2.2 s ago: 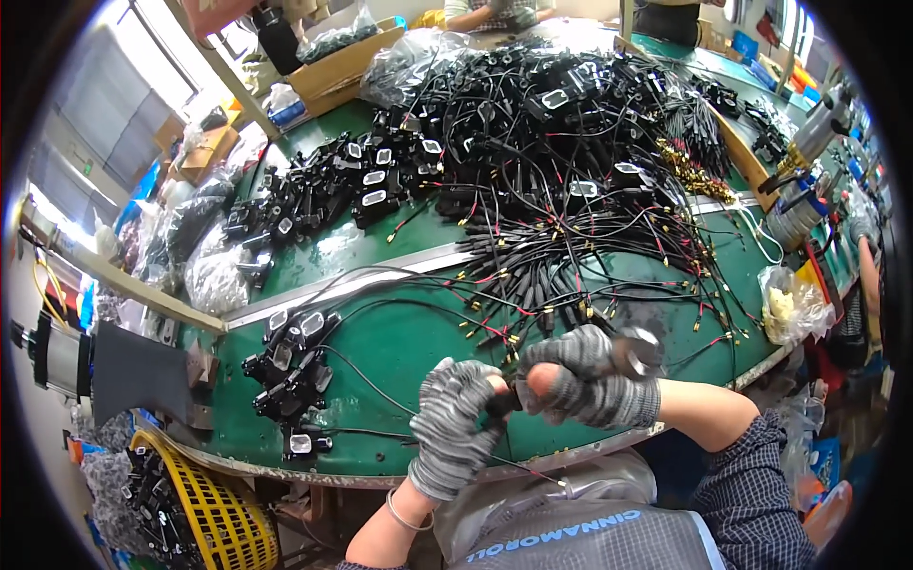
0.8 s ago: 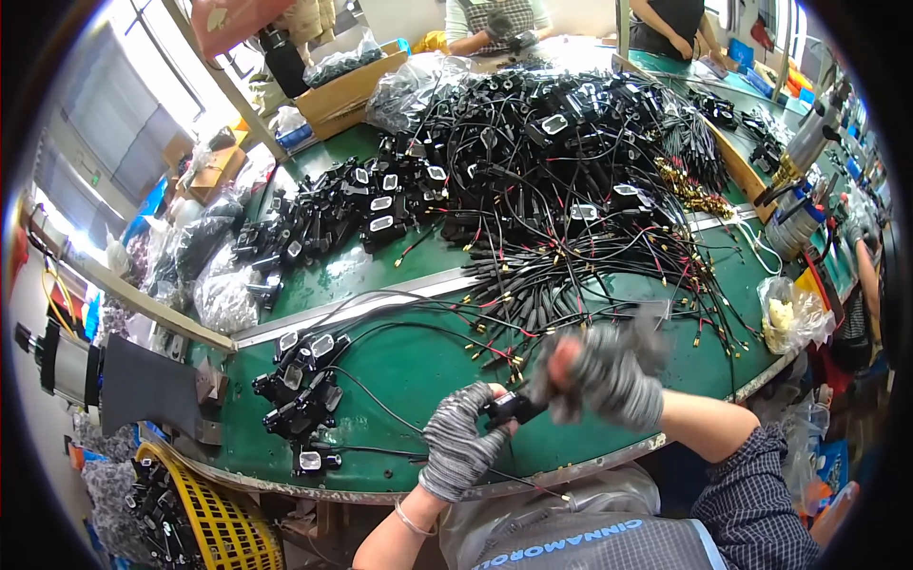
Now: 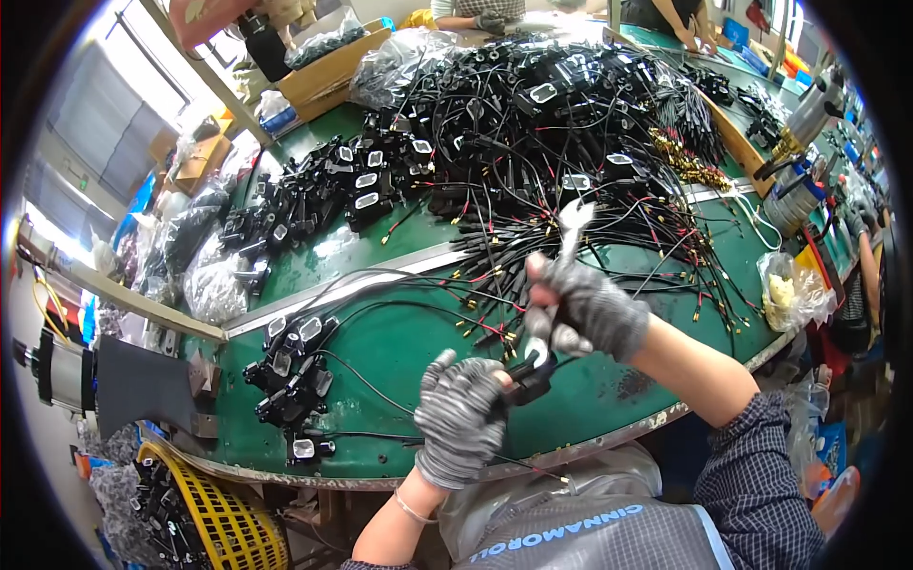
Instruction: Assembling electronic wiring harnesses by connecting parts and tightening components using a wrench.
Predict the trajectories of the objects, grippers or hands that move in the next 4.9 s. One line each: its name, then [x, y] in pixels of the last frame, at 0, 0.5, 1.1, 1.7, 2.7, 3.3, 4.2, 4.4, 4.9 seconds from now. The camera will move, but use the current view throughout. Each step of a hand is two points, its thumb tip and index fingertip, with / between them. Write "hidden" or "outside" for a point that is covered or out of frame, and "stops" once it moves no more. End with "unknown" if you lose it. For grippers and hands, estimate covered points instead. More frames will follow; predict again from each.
silver open-end wrench: [556, 282] [572, 278] [566, 365] [558, 315] [579, 348] [574, 336] [643, 111] [620, 236] [610, 299]
black plastic component with cable: [525, 385] [513, 389] [487, 395] [506, 384] [497, 391] [499, 385] hidden hidden hidden
black plastic component with cable: [281, 363] [281, 363] [281, 363] [281, 363] [281, 363] [281, 363] [281, 363] [288, 341] [439, 371]
left hand: [501, 397]/[502, 377] [497, 402]/[496, 382] [497, 399]/[493, 375] [506, 389]/[506, 366] [508, 399]/[494, 368] [511, 395]/[495, 363] [274, 373]/[259, 355] [294, 349]/[277, 330] [436, 372]/[418, 360]
right hand: [532, 281]/[538, 335] [527, 285]/[525, 334] [522, 369]/[518, 372] [499, 331]/[526, 364] [499, 340]/[510, 357] [504, 359]/[505, 354] [577, 77]/[570, 83] [561, 206]/[558, 200] [546, 306]/[545, 321]

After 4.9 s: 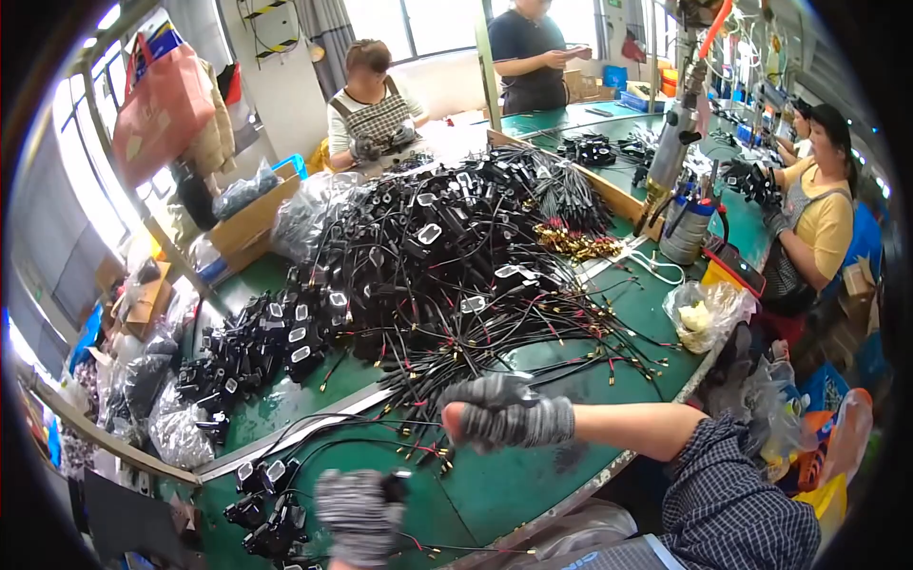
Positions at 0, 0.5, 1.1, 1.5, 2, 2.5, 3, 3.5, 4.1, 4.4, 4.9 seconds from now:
silver open-end wrench: [499, 399] [528, 409] [506, 480] [465, 431] [481, 421] [462, 438] [456, 442] [450, 429] [442, 402] [444, 426] [472, 389]
black plastic component with cable: [388, 489] [435, 483] [438, 494] [458, 491] [448, 484] [443, 498] [443, 506] [451, 492] [450, 486] [435, 488] [468, 485]
left hand: [388, 490]/[370, 483] [447, 499]/[414, 469] [457, 503]/[420, 475] [453, 498]/[447, 486] [455, 493]/[445, 475] [451, 492]/[443, 480] [453, 501]/[439, 480] [450, 495]/[441, 482] [440, 494]/[427, 480] [444, 490]/[429, 477] [460, 496]/[440, 480]
right hand: [446, 421]/[453, 431] [488, 428]/[503, 448] [468, 477]/[465, 491] [436, 436]/[462, 467] [439, 424]/[453, 461] [429, 453]/[444, 471] [424, 459]/[441, 470] [421, 445]/[439, 465] [416, 404]/[429, 441] [409, 452]/[428, 462] [429, 422]/[439, 438]

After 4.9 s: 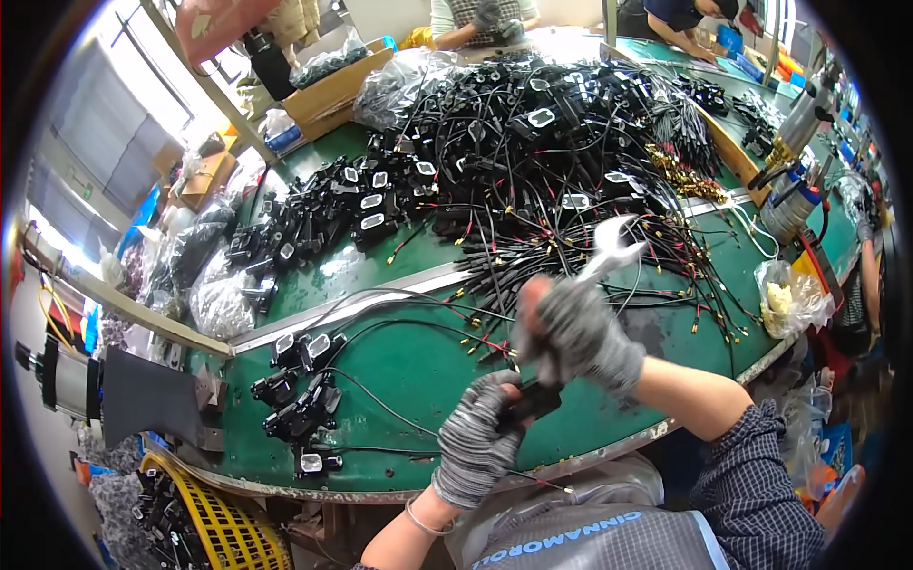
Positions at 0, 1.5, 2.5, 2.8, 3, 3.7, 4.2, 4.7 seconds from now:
silver open-end wrench: [578, 292] [538, 309] [536, 313] [566, 368] [530, 299] [525, 316] [597, 293] [614, 267]
black plastic component with cable: [532, 403] [518, 398] [522, 403] [487, 394] [511, 391] [518, 400] [493, 352] hidden
left hand: [518, 412]/[504, 389] [504, 398]/[495, 381] [507, 407]/[505, 386] [511, 407]/[498, 376] [503, 399]/[494, 375] [502, 401]/[506, 385] [468, 385]/[450, 361] [329, 419]/[310, 404]
right hand: [522, 318]/[522, 341] [518, 298]/[523, 346] [513, 316]/[532, 364] [507, 351]/[514, 379] [501, 313]/[519, 360] [495, 313]/[519, 362] [542, 284]/[538, 271] [549, 252]/[562, 260]

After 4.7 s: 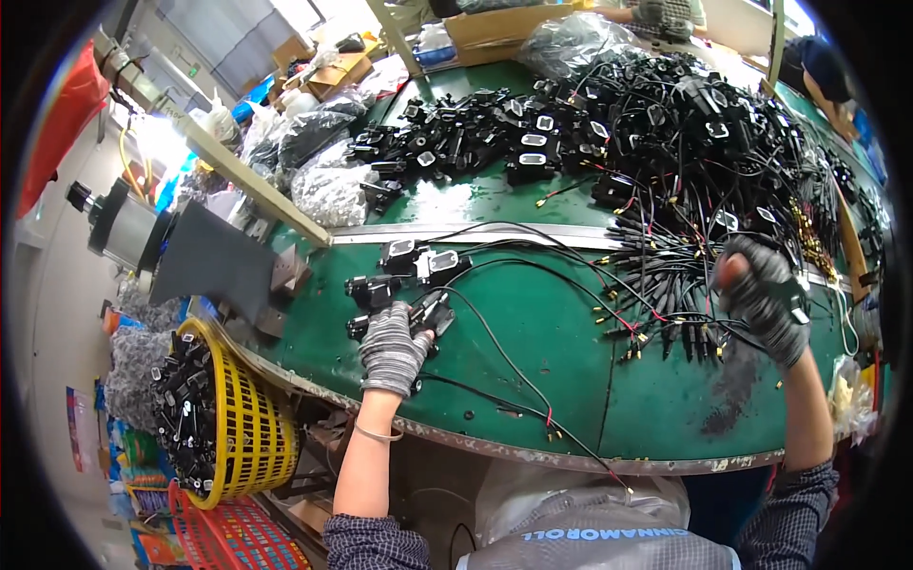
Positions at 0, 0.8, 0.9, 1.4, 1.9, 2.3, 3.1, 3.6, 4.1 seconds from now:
silver open-end wrench: [770, 292] [691, 318] [729, 309] [729, 309] [728, 327] [713, 295] [674, 304] [648, 319] [746, 295]
black plastic component with cable: [424, 318] [636, 394] [621, 386] [625, 382] [623, 383] [626, 377] [625, 382] [602, 377] [643, 372]
left hand: [419, 338]/[406, 316] [613, 400]/[625, 380] [606, 395]/[615, 367] [611, 392]/[615, 369] [613, 397]/[621, 371] [613, 390]/[619, 362] [614, 385]/[628, 359] [608, 379]/[603, 344] [638, 388]/[632, 356]
right hand: [731, 254]/[726, 267] [677, 302]/[658, 365] [713, 295]/[678, 356] [705, 301]/[666, 354] [694, 311]/[670, 359] [692, 283]/[674, 341] [657, 301]/[658, 346] [632, 305]/[629, 325] [707, 289]/[683, 323]

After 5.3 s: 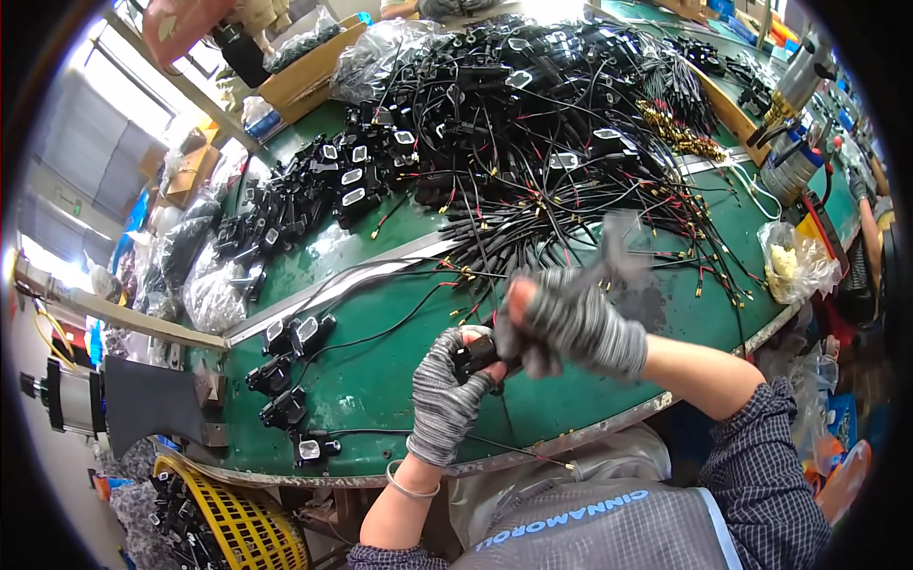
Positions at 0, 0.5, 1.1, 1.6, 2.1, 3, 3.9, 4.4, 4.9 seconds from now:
silver open-end wrench: [571, 288] [572, 246] [568, 298] [617, 247] [587, 302] [389, 362] [532, 335] [577, 350] [553, 329]
black plastic component with cable: [481, 356] [499, 351] [483, 356] [488, 286] hidden hidden hidden hidden hidden
black plastic component with cable: [311, 333] [311, 333] [311, 333] [311, 333] [310, 334] [365, 354] [474, 379] [482, 383] [492, 384]
left hand: [501, 370]/[488, 344] [501, 367]/[486, 338] [501, 368]/[487, 340] [486, 280]/[471, 263] [326, 329]/[303, 298] [384, 362]/[363, 336] [492, 387]/[477, 364] [501, 389]/[489, 364] [504, 392]/[492, 365]
right hand: [508, 278]/[519, 323] [517, 244]/[520, 296] [506, 283]/[518, 337] [597, 217]/[594, 269] [533, 294]/[535, 324] [393, 348]/[400, 347] [475, 340]/[493, 350] [516, 337]/[520, 356] [529, 308]/[531, 338]

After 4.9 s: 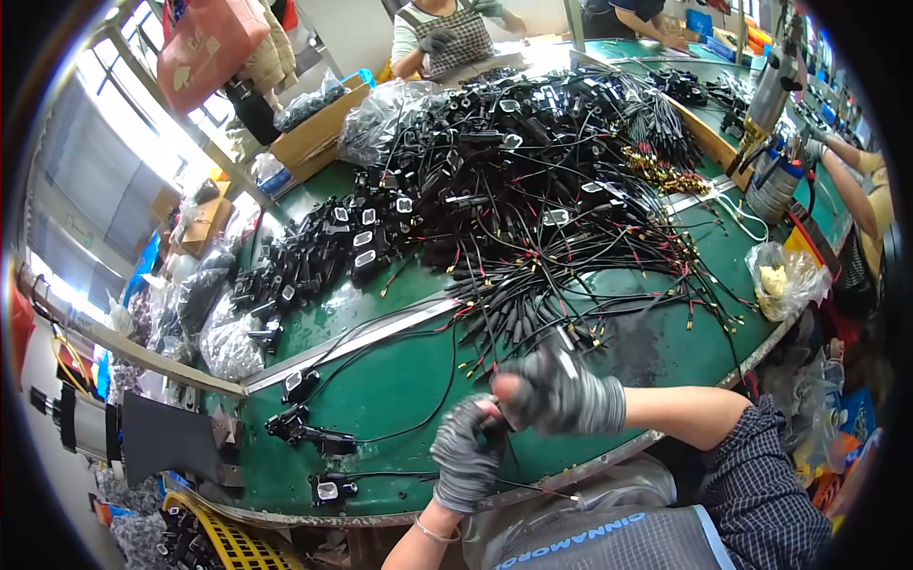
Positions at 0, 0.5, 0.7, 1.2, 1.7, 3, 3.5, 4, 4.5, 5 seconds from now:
silver open-end wrench: [545, 372] [523, 338] [554, 312] [537, 315] [542, 323] [514, 346] [517, 338] [525, 351] [532, 344] [565, 351]
black plastic component with cable: [495, 423] [501, 424] [496, 414] [498, 419] [498, 420] [503, 421] [498, 410] [490, 413] [478, 401] [476, 394]
left hand: [508, 432]/[495, 408] [500, 424]/[495, 400] [495, 430]/[484, 404] [498, 431]/[481, 414] [495, 423]/[483, 409] [498, 418]/[491, 394] [499, 418]/[484, 393] [500, 421]/[482, 390] [497, 418]/[479, 388] [488, 406]/[471, 380]
right hand: [522, 355]/[527, 382] [487, 343]/[512, 389] [515, 308]/[514, 368] [501, 323]/[508, 365] [502, 339]/[512, 382] [483, 353]/[502, 382] [480, 354]/[493, 363] [477, 363]/[488, 378] [486, 329]/[492, 371] [496, 367]/[507, 374]

